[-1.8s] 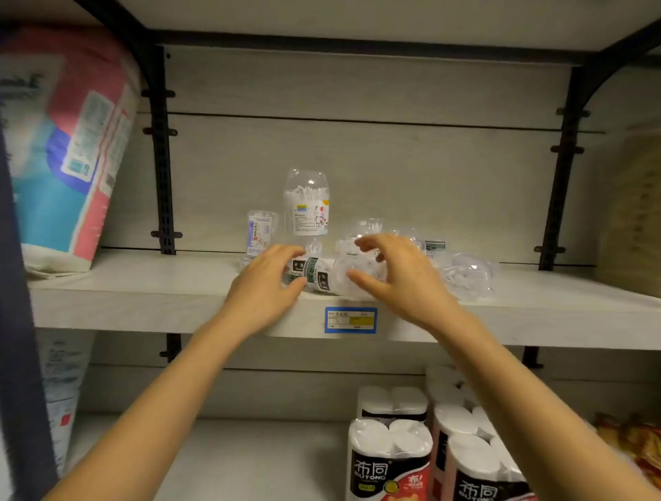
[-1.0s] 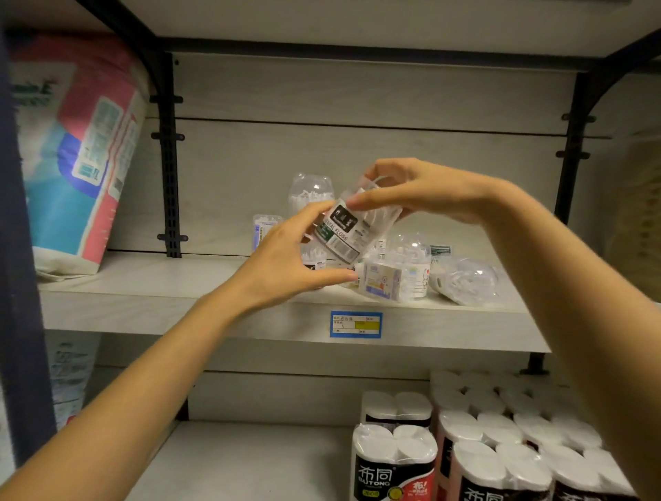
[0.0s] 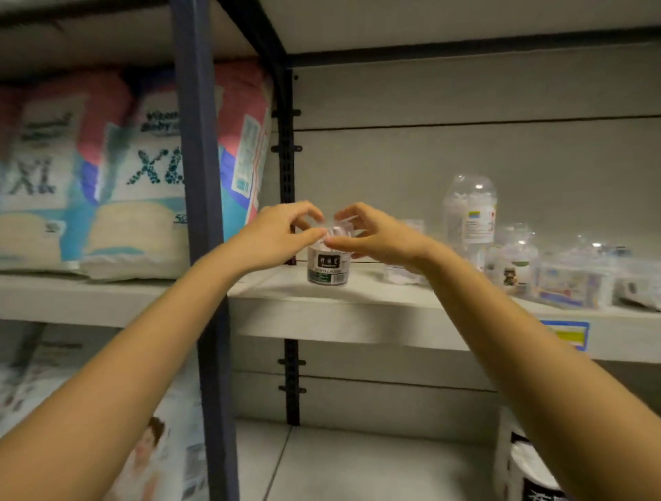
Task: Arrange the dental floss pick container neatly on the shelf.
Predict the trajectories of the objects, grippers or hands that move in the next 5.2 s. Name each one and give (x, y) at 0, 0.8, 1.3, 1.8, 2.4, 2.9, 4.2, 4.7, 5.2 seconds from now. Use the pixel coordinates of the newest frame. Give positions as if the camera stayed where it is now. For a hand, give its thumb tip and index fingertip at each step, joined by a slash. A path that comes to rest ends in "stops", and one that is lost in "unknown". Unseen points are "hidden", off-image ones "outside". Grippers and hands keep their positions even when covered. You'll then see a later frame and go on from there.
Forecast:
round floss jar with black and green label: (328, 256) (305, 261) stops
domed floss container with white cat label: (470, 211) (470, 211) (470, 211) (467, 208) (502, 196) (589, 259) outside outside outside
left hand: (329, 229)/(330, 220) (298, 241)/(300, 234) (324, 225)/(322, 206) (472, 203)/(440, 198) (500, 197)/(488, 202) (580, 262)/(565, 253) outside outside outside
right hand: (325, 241)/(334, 217) (306, 251)/(307, 237) (350, 222)/(343, 211) (513, 205)/(496, 188) (553, 201)/(523, 176) (647, 267)/(615, 231) outside outside outside

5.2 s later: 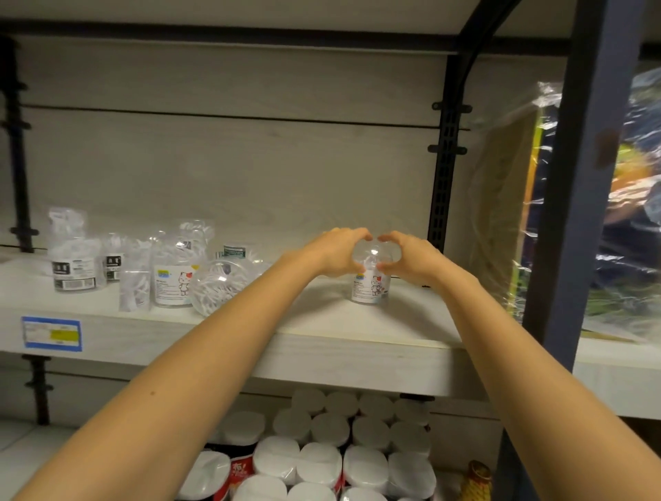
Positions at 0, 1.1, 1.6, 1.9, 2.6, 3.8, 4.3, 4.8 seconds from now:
domed floss container with white cat label: (372, 271) (357, 279) (357, 279) (357, 279) (357, 279) (352, 274) (341, 273) (320, 275)
domed floss container with dark cat label: (222, 286) (223, 288) (200, 220) (197, 241) (381, 249) (397, 276) stops
left hand: (366, 268)/(370, 236) (205, 301)/(225, 245) (174, 199)/(209, 207) (174, 209)/(203, 235) (392, 231)/(375, 222) (363, 258)/(364, 239) (353, 256)/(352, 235) (189, 223)/(195, 226)
right hand: (376, 264)/(380, 236) (222, 311)/(210, 242) (203, 195)/(203, 186) (184, 222)/(197, 212) (361, 244)/(379, 190) (395, 272)/(398, 242) (382, 271)/(382, 233) (299, 267)/(294, 270)

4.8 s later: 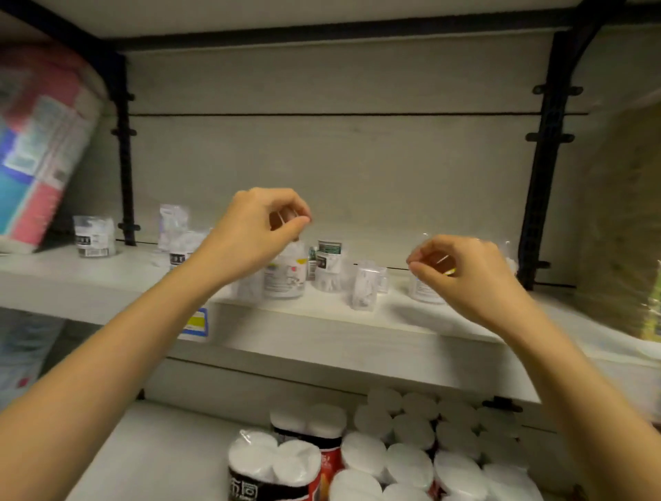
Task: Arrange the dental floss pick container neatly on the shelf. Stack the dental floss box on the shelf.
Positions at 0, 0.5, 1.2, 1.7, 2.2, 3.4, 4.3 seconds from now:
domed floss container with white cat label: (285, 271) (285, 271) (267, 219) (305, 211) (452, 266) hidden (427, 274)
flat floss box with purple label: (248, 286) (248, 286) (248, 286) (248, 286) (248, 286) hidden (224, 251)
left hand: (306, 217)/(309, 221) (228, 243)/(233, 234) (232, 221)/(261, 189) (281, 212)/(304, 163) (447, 269)/(436, 218) (273, 265)/(282, 269) (115, 238)/(164, 217)
right hand: (411, 263)/(405, 266) (259, 232)/(292, 209) (214, 184)/(271, 175) (268, 183)/(304, 150) (434, 249)/(448, 210) (352, 290)/(350, 288) (176, 248)/(201, 231)

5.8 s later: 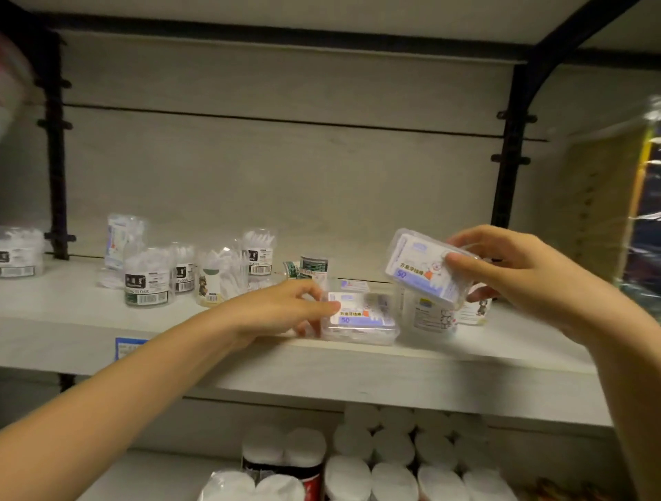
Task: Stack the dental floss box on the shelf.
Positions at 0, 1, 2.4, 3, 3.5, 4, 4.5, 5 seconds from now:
flat floss box with purple label: (430, 268) (360, 242) (383, 300) stops
round floss jar with black and green label: (314, 272) (314, 272) (312, 282) (283, 225) (261, 266) (60, 290) outside outside
left hand: (343, 302)/(337, 311) (351, 270)/(349, 220) (288, 257)/(303, 250) (264, 228)/(281, 219) (248, 231)/(287, 232) (46, 260)/(113, 250) outside outside
right hand: (442, 254)/(437, 250) (379, 253)/(365, 223) (302, 266)/(321, 255) (296, 239)/(297, 243) (247, 315)/(270, 273) (51, 318)/(108, 248) outside outside

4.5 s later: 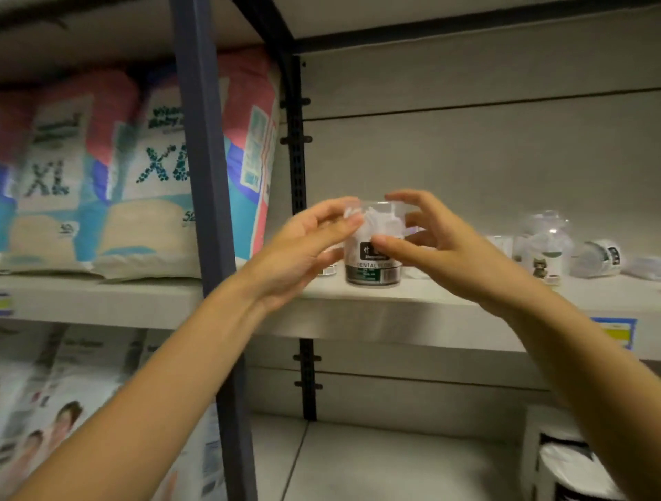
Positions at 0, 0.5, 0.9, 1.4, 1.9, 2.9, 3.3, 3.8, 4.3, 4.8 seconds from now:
round floss jar with black and green label: (374, 244) (311, 262) stops
round floss jar with black and green label: (597, 258) (597, 258) (597, 258) (597, 258) (597, 258) (596, 236) outside outside outside (600, 241)
left hand: (361, 219)/(371, 206) (308, 236)/(313, 226) (303, 238)/(307, 227) (328, 224)/(328, 214) (552, 255)/(557, 259) (623, 251)/(627, 250) outside outside outside (576, 249)/(560, 225)
right hand: (375, 233)/(379, 188) (302, 257)/(317, 229) (311, 247)/(310, 230) (344, 236)/(339, 228) (610, 225)/(594, 226) (624, 250)/(578, 219) outside outside outside (636, 250)/(613, 181)

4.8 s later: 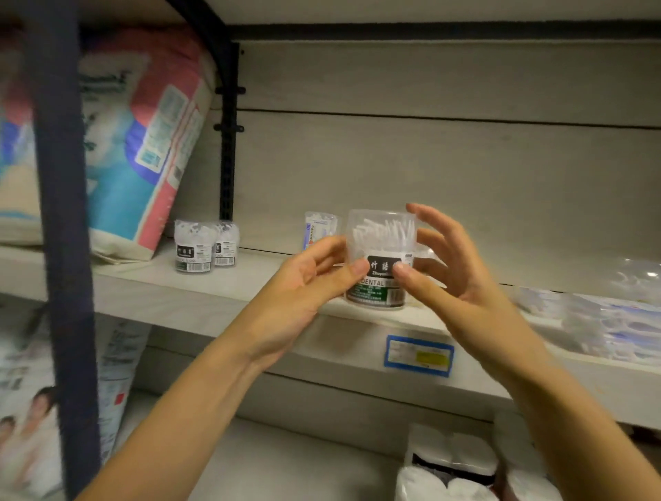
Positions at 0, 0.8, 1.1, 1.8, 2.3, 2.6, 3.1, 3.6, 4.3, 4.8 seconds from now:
round floss jar with black and green label: (379, 259) (178, 223) (205, 258) (245, 250) (246, 251) (246, 251) (246, 251) (246, 251) (246, 251) hidden
round floss jar with black and green label: (359, 272) (359, 272) (359, 272) (359, 272) (359, 272) (359, 272) (356, 273) (350, 268) (220, 229) (211, 257)
left hand: (367, 266)/(378, 241) (145, 208)/(168, 182) (134, 244)/(164, 235) (174, 237)/(187, 224) (188, 228)/(201, 220) (302, 245)/(319, 235) (350, 257)/(354, 237) (345, 245)/(348, 244) (215, 212)/(223, 189) (204, 233)/(222, 218)
right hand: (399, 272)/(406, 201) (174, 214)/(203, 184) (204, 251)/(222, 224) (247, 245)/(260, 223) (253, 238)/(254, 231) (369, 227)/(370, 219) (353, 251)/(358, 235) (353, 234)/(354, 224) (209, 213)/(227, 188) (214, 248)/(223, 224)

